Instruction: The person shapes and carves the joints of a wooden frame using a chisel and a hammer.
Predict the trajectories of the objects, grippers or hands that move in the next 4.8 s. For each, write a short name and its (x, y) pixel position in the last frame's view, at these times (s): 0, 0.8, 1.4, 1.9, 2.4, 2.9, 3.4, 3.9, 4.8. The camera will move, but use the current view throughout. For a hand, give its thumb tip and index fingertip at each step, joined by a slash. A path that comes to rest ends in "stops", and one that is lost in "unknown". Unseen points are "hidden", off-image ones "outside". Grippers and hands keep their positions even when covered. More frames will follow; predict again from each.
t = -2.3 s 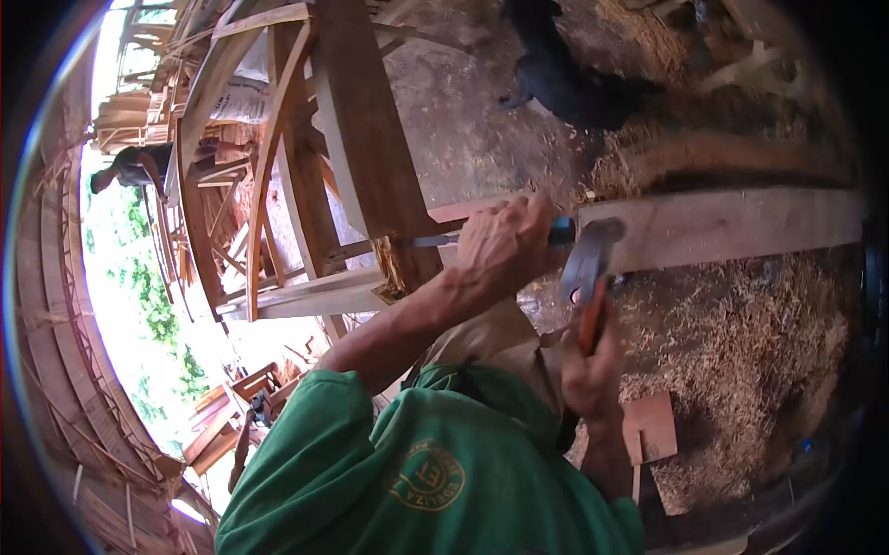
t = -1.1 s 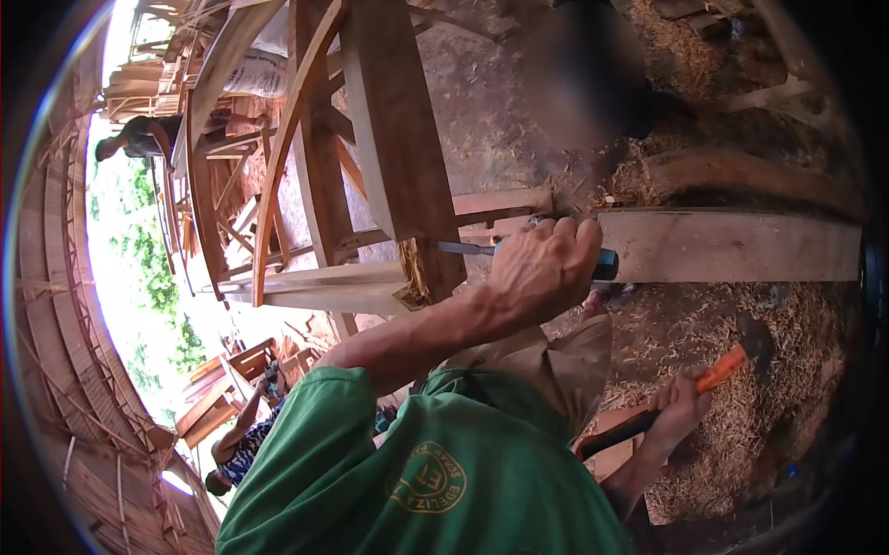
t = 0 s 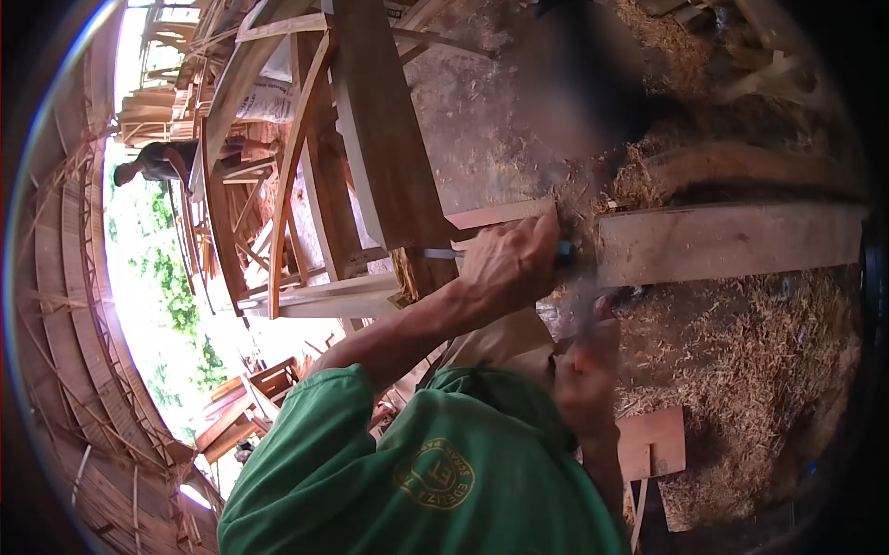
chisel with blue and black handle: (489, 254) (479, 262) (481, 244) (496, 239) (520, 225) (495, 219) (484, 211) (443, 239) (466, 269)
claw hammer with orange and black handle: (586, 330) (592, 334) (662, 357) (676, 398) (721, 388) (723, 415) (709, 480) (745, 461) (728, 435)
left hand: (565, 267)/(539, 242) (558, 268)/(538, 246) (551, 251)/(544, 232) (544, 248)/(542, 243) (573, 215)/(573, 210) (547, 224)/(554, 214) (527, 206)/(524, 196) (500, 243)/(504, 231) (514, 309)/(516, 297)
right hand: (637, 364)/(641, 361) (575, 360)/(579, 355) (636, 347)/(640, 350) (655, 390)/(661, 385) (693, 384)/(703, 373) (699, 407)/(707, 400) (704, 464)/(708, 458) (730, 446)/(735, 440) (709, 420)/(719, 414)

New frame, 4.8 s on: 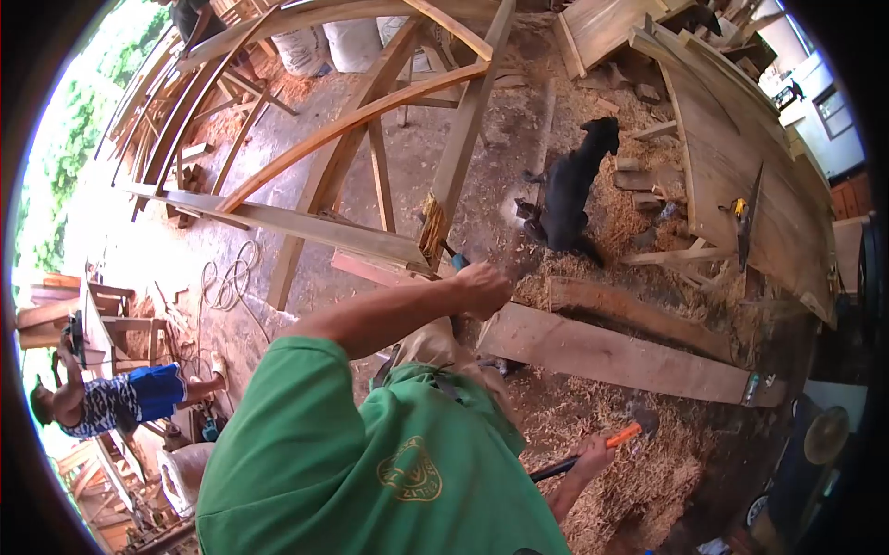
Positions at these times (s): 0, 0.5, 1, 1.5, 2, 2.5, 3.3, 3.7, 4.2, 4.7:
chisel with blue and black handle: (460, 262) (487, 233) (280, 194) (313, 186) (329, 190) (337, 186) (427, 198) (429, 207) (396, 233) (384, 257)
claw hammer with orange and black handle: (611, 443) (592, 338) (454, 216) (448, 250) (424, 203) (438, 273) (591, 421) (594, 421) (576, 395) (584, 421)
left hand: (483, 304)/(484, 298) (529, 296)/(535, 270) (318, 205)/(307, 210) (353, 196)/(344, 187) (356, 178)/(346, 180) (379, 175)/(373, 175) (459, 202)/(444, 200) (451, 203)/(440, 196) (430, 229)/(407, 234) (414, 249)/(404, 252)
right hand: (596, 430)/(602, 429) (579, 312)/(580, 312) (450, 233)/(462, 206) (444, 270)/(467, 263) (409, 215)/(434, 220) (437, 297)/(444, 280) (579, 425)/(582, 423) (583, 429)/(585, 428) (569, 409)/(575, 405) (577, 436)/(585, 434)

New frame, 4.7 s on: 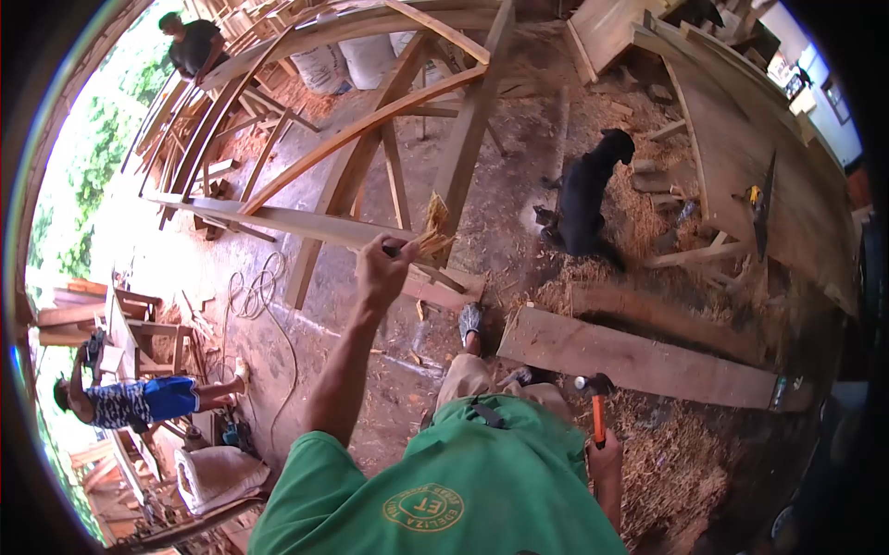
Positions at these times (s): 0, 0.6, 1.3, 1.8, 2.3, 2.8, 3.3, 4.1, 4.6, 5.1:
chisel with blue and black handle: (389, 251) (387, 270) (342, 193) (271, 342) (336, 311) (310, 332) (372, 288) (496, 274) (492, 255) (493, 244)
claw hammer with orange and black handle: (599, 423) (602, 391) (580, 367) (581, 391) (570, 411) (522, 395) (605, 341) (547, 312) (529, 390) (563, 331)
left hand: (417, 243)/(409, 246) (440, 241)/(436, 240) (380, 169)/(371, 167) (305, 305)/(301, 298) (350, 312)/(349, 300) (340, 326)/(347, 321) (426, 339)/(430, 322) (549, 325)/(558, 307) (536, 285)/(537, 272) (526, 268)/(529, 247)
right hand: (591, 438)/(599, 437) (603, 410)/(609, 406) (573, 406)/(579, 402) (581, 407)/(587, 402) (565, 428)/(572, 424) (515, 416)/(524, 415) (584, 327)/(581, 343) (544, 366)/(545, 374) (548, 355)/(546, 363) (550, 323)/(557, 323)

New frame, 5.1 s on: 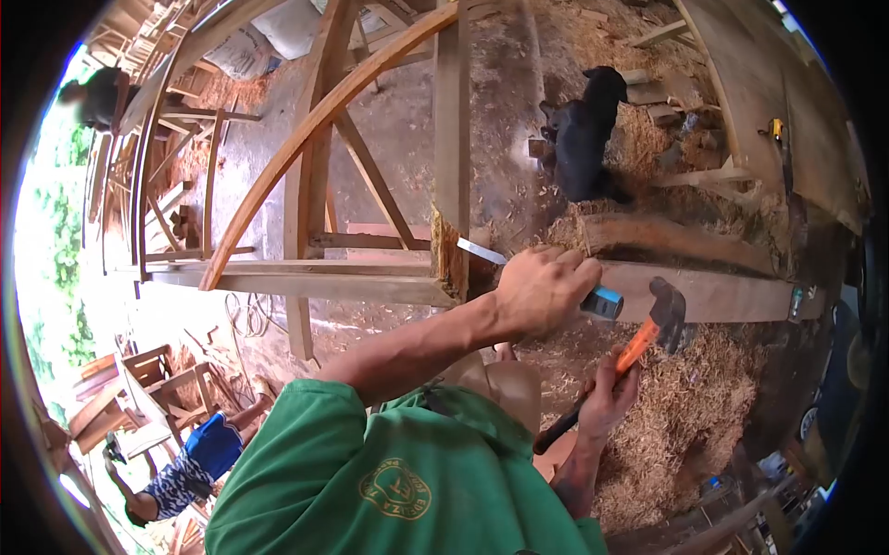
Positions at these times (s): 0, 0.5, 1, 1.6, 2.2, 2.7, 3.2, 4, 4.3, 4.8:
chisel with blue and black handle: (535, 276) (535, 263) (535, 258) (533, 254) (535, 251) (534, 252) (537, 227) (369, 238) (403, 219) (413, 214)
claw hammer with orange and black handle: (625, 359) (612, 381) (625, 370) (581, 356) (599, 340) (586, 341) (613, 364) (646, 378) (644, 379) (649, 386)
left hand: (582, 302)/(585, 278) (588, 280)/(586, 261) (574, 274)/(579, 254) (578, 268)/(578, 253) (585, 258)/(581, 245) (575, 261)/(573, 245) (554, 237)/(551, 241) (445, 234)/(413, 216) (454, 229)/(424, 214) (450, 232)/(424, 225)
right hand: (611, 354)/(616, 346) (590, 364)/(602, 354) (586, 353)/(594, 349) (565, 354)/(576, 347) (576, 340)/(586, 332) (563, 342)/(570, 340) (591, 362)/(600, 357) (628, 371)/(637, 369) (627, 370)/(635, 369) (632, 380)/(639, 379)

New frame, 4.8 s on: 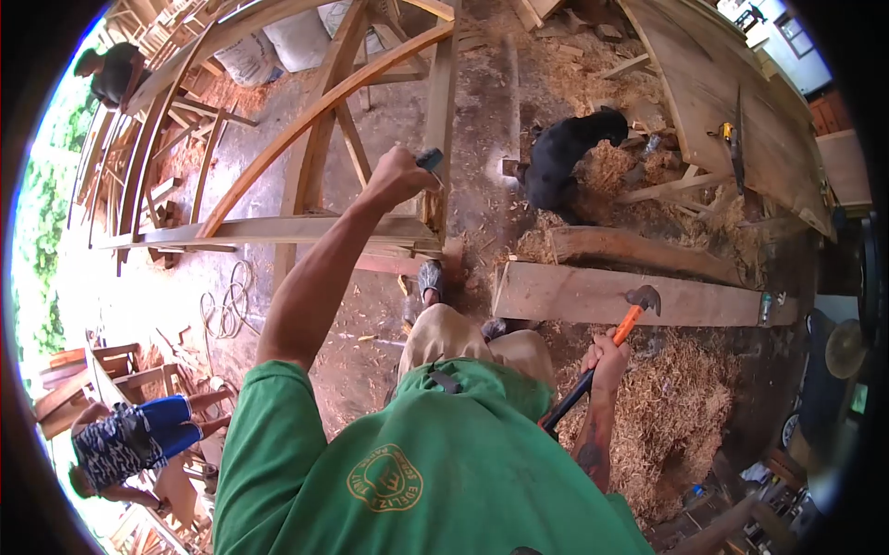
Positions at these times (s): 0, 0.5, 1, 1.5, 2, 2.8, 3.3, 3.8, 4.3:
chisel with blue and black handle: (406, 171) (283, 228) (352, 165) (350, 147) (349, 153) (344, 184) (339, 185) (347, 193) (340, 182)
claw hammer with orange and black handle: (618, 337) (638, 354) (610, 337) (495, 87) (282, 57) (281, 129) (262, 152) (273, 165) (263, 156)
left hand: (434, 186)/(413, 183) (329, 218)/(320, 194) (314, 117)/(318, 133) (341, 115)/(344, 120) (355, 136)/(344, 138) (341, 154)/(344, 161) (338, 158)/(339, 158) (346, 163)/(347, 169) (338, 160)/(339, 166)
right hand: (601, 331)/(608, 331) (622, 345)/(629, 345) (594, 335)/(600, 336) (475, 99)/(490, 95) (291, 63)/(280, 60) (291, 103)/(270, 128) (275, 126)/(254, 155) (281, 142)/(271, 164) (282, 142)/(260, 169)

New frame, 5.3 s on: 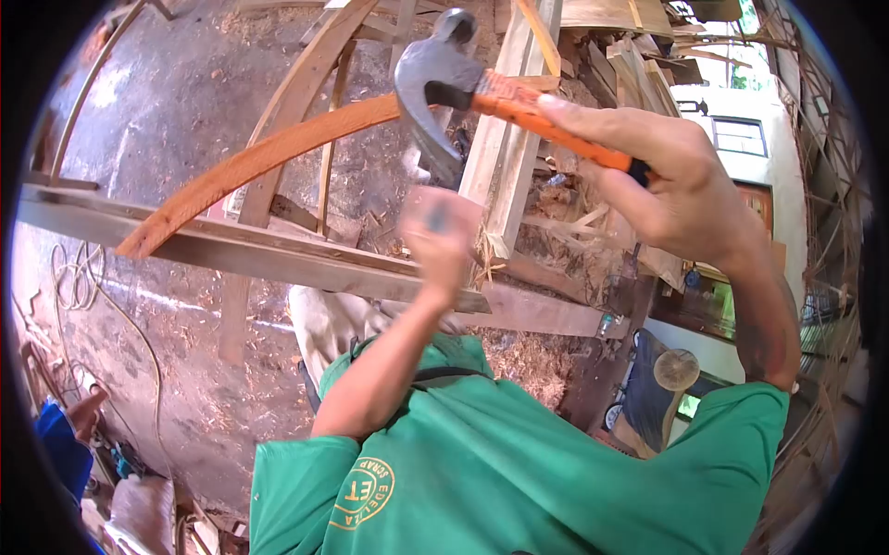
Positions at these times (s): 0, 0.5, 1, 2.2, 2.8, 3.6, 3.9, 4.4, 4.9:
chisel with blue and black handle: (444, 225) (429, 200) (431, 203) (549, 240) (449, 239) (446, 229) (434, 212) (459, 219) (401, 114)
claw hammer with orange and black handle: (556, 128) (482, 126) (398, 143) (539, 386) (532, 393) (513, 392) (517, 377) (525, 381) (523, 390)
left hand: (491, 215)/(485, 220) (438, 160)/(428, 178) (445, 173)/(446, 177) (561, 256)/(543, 245) (455, 256)/(442, 247) (469, 246)/(458, 245) (445, 237)/(438, 226) (474, 237)/(459, 227) (431, 129)/(419, 131)
right hand: (598, 158)/(549, 108) (572, 154)/(491, 118) (472, 153)/(391, 140) (531, 385)/(531, 371) (526, 394)/(524, 387) (505, 392)/(507, 390) (511, 378)/(509, 372) (521, 385)/(518, 373) (519, 391)/(518, 380)

